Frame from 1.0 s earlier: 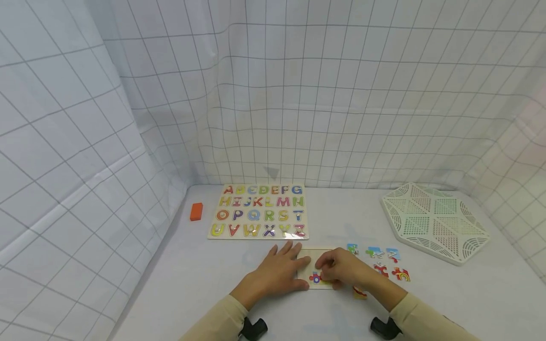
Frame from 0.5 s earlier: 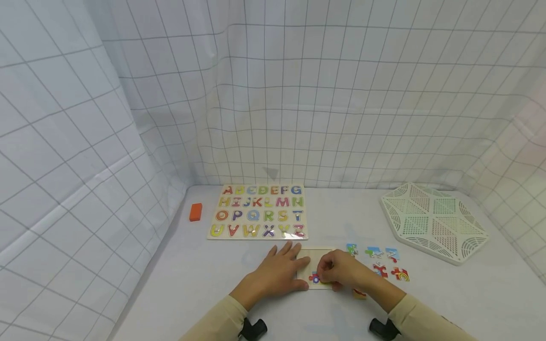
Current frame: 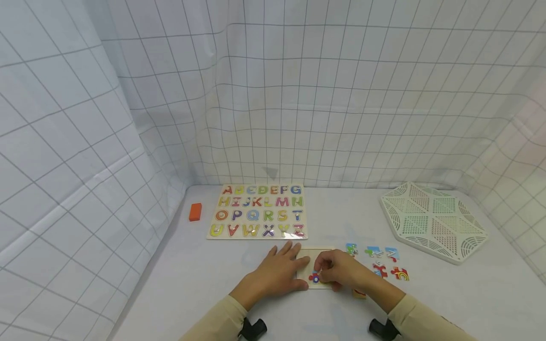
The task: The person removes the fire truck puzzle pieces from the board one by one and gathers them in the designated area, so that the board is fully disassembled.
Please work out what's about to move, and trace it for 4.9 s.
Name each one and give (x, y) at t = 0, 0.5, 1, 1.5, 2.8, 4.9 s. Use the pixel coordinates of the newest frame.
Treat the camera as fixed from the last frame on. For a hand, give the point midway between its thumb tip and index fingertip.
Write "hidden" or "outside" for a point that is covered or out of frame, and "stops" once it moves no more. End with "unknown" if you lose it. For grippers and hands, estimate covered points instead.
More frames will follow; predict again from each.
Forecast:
red and yellow puzzle piece with wheel and side tabs: (317, 278) (318, 277) (327, 269) (376, 285) (382, 292) (382, 292)
red and yellow corner puzzle piece with wheel: hidden hidden (331, 277) (331, 277) (331, 277) (400, 277)
right hand: (308, 275) (310, 269) (321, 262) (366, 275) (330, 264) (388, 270)

